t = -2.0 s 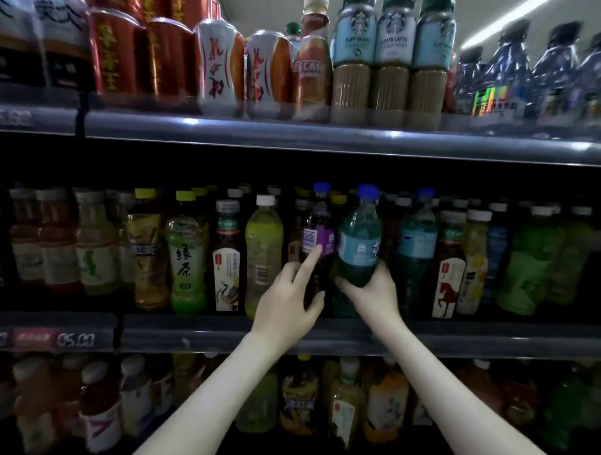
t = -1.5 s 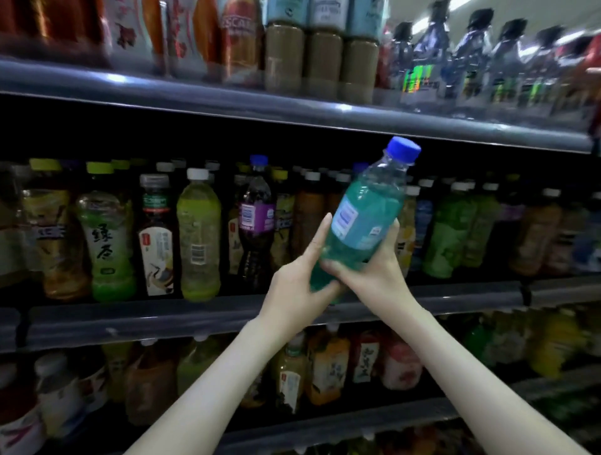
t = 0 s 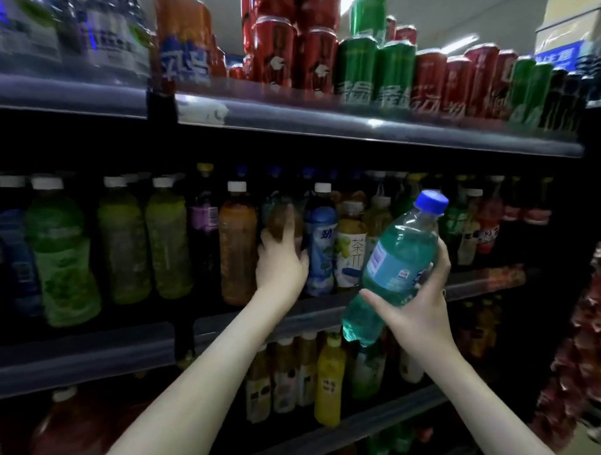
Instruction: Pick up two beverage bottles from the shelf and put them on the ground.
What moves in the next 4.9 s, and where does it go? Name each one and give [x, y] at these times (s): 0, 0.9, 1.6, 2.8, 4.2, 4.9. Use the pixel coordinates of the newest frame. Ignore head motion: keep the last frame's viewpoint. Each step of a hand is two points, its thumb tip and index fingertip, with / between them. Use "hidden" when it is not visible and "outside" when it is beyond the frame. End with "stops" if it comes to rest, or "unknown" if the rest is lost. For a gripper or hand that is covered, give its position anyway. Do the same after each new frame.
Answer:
teal Fanta bottle with blue cap: [394, 267] [288, 228] [279, 231] stops
juice bottle with pink label and black cap: [285, 235] [181, 250] [305, 286] [457, 343] [430, 343] [430, 343]
white-capped juice bottle with purple and yellow fruit label: hidden hidden [472, 226] [472, 226] [472, 226] [487, 229]
left hand: [306, 245]/[287, 199] [214, 264]/[167, 225] [329, 306]/[303, 254] [432, 349]/[415, 319] [471, 221]/[477, 184] [484, 226]/[454, 202]
right hand: [359, 295]/[426, 232] [266, 248]/[312, 203] [321, 300]/[320, 260] [454, 363]/[455, 342] [470, 220]/[478, 188] [485, 236]/[481, 212]

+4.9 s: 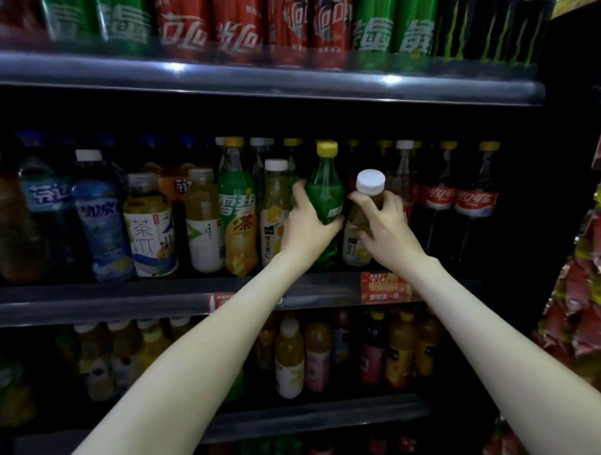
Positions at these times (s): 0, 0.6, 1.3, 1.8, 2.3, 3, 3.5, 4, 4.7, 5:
green Sprite bottle with yellow cap: [325, 202] [255, 281] outside outside outside [11, 349] outside outside outside outside
white-capped juice bottle with purple and yellow fruit label: [362, 218] [335, 277] [116, 417] [81, 384] [51, 380] [56, 373] stops
left hand: [342, 212]/[303, 178] [284, 308]/[231, 254] outside outside outside [13, 356]/[48, 299] outside/[44, 452] outside outside outside
right hand: [360, 227]/[350, 192] [320, 301]/[323, 245] [101, 426]/[89, 388] [61, 398]/[51, 365] [17, 407]/[32, 367] outside/[41, 332] outside outside outside outside

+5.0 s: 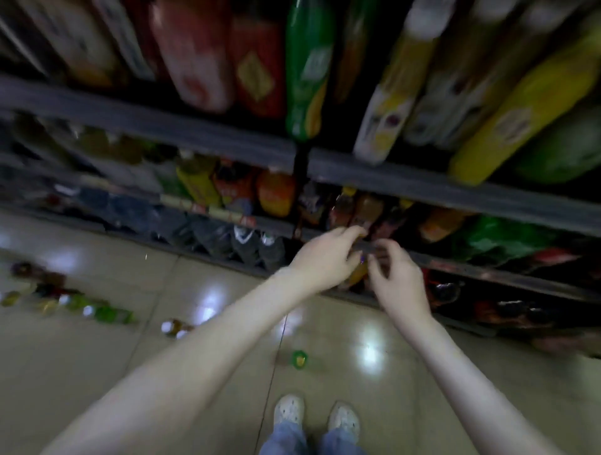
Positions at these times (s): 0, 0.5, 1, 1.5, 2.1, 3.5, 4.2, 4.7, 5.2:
green and orange Sprite tea bottle: hidden hidden hidden hidden hidden [344, 105] [353, 72] [350, 83] [350, 83]
bright yellow drink bottle: [526, 113] [526, 113] [526, 113] [526, 113] [526, 113] [526, 113] [526, 113] [515, 121] [560, 100]

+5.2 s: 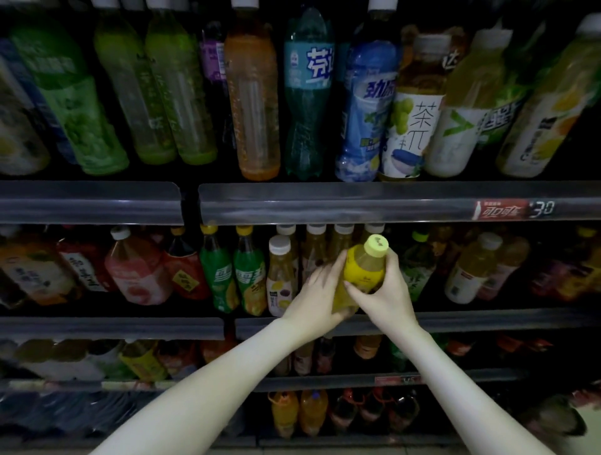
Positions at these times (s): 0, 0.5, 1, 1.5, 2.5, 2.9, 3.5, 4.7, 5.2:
bright yellow drink bottle: [360, 274] [261, 332] [192, 418] outside outside outside hidden hidden hidden
white-capped juice bottle with citrus label: [549, 108] [549, 108] [549, 108] [549, 108] [549, 108] [549, 108] [549, 108] outside [519, 279]
left hand: [354, 305]/[347, 248] [275, 355]/[258, 291] [183, 441]/[186, 407] outside outside/[166, 443] [269, 395]/[283, 357] outside [597, 155]/[583, 86] [541, 317]/[501, 275]
right hand: [344, 282]/[372, 243] [260, 298]/[263, 288] [179, 419]/[188, 404] outside outside/[176, 447] [273, 396]/[281, 363] outside outside [533, 330]/[506, 283]

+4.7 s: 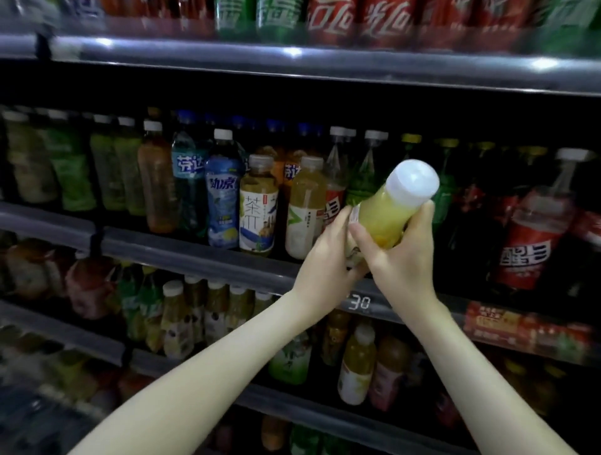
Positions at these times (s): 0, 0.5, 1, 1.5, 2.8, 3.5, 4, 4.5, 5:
white-capped juice bottle with citrus label: [387, 214] [302, 364] [224, 346] [219, 331] stops
orange drink bottle with yellow chevron label: [357, 365] [357, 365] [357, 365] [357, 365] [357, 365] [357, 365] [352, 370] [322, 364] [303, 414]
large green tea bottle with green cap: [292, 358] [292, 358] [292, 358] [292, 358] [292, 358] [292, 358] [292, 358] [295, 342] [308, 356]
left hand: [369, 258]/[348, 202] [297, 402]/[285, 351] [156, 341]/[150, 309] [185, 328]/[168, 311] [285, 368]/[302, 331] [320, 381]/[340, 344] [316, 382]/[334, 343] [289, 351]/[304, 314] [298, 353]/[302, 337]
right hand: [350, 221]/[391, 195] [272, 408]/[280, 358] [208, 363]/[224, 334] [206, 342]/[219, 333] [349, 352]/[379, 330] [379, 365]/[398, 325] [340, 354]/[354, 329] [315, 337]/[333, 333] [302, 383]/[318, 384]

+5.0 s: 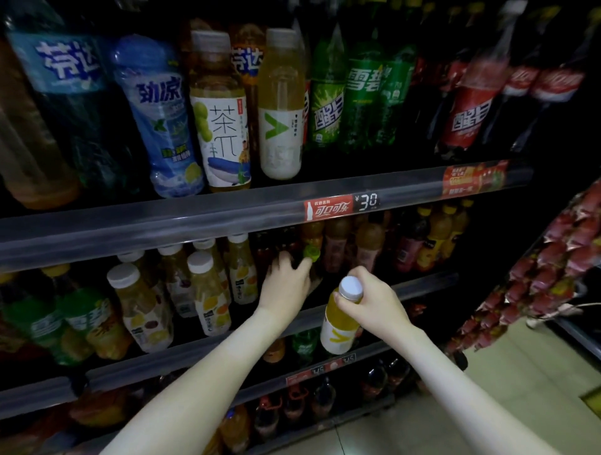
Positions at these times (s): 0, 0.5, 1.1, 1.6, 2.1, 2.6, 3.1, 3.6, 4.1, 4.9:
orange drink bottle with yellow chevron label: [342, 316] [360, 326] [360, 374] outside outside outside hidden hidden hidden hidden
large green tea bottle with green cap: [302, 272] [295, 285] [308, 354] outside outside hidden hidden hidden hidden hidden
Tea π bottle with illustrated white label: [219, 114] [219, 114] [219, 114] [219, 114] [219, 114] [219, 114] [219, 114] [219, 114] [225, 116] [203, 97]
pale drink bottle with green chevron label: [281, 106] [281, 106] [281, 106] [281, 106] [281, 106] [281, 106] [281, 106] [281, 106] [283, 114] [337, 122]
left hand: [306, 273]/[301, 258] [300, 257]/[296, 233] [295, 337]/[294, 314] outside outside outside [234, 329]/[238, 311] [204, 93]/[191, 59] [249, 110]/[207, 28] [240, 132]/[185, 23]
right hand: [335, 293]/[348, 286] [355, 299]/[369, 296] [354, 353]/[359, 340] outside outside outside [249, 292]/[243, 284] [281, 88]/[307, 46] [266, 93]/[290, 58] [302, 126]/[359, 69]

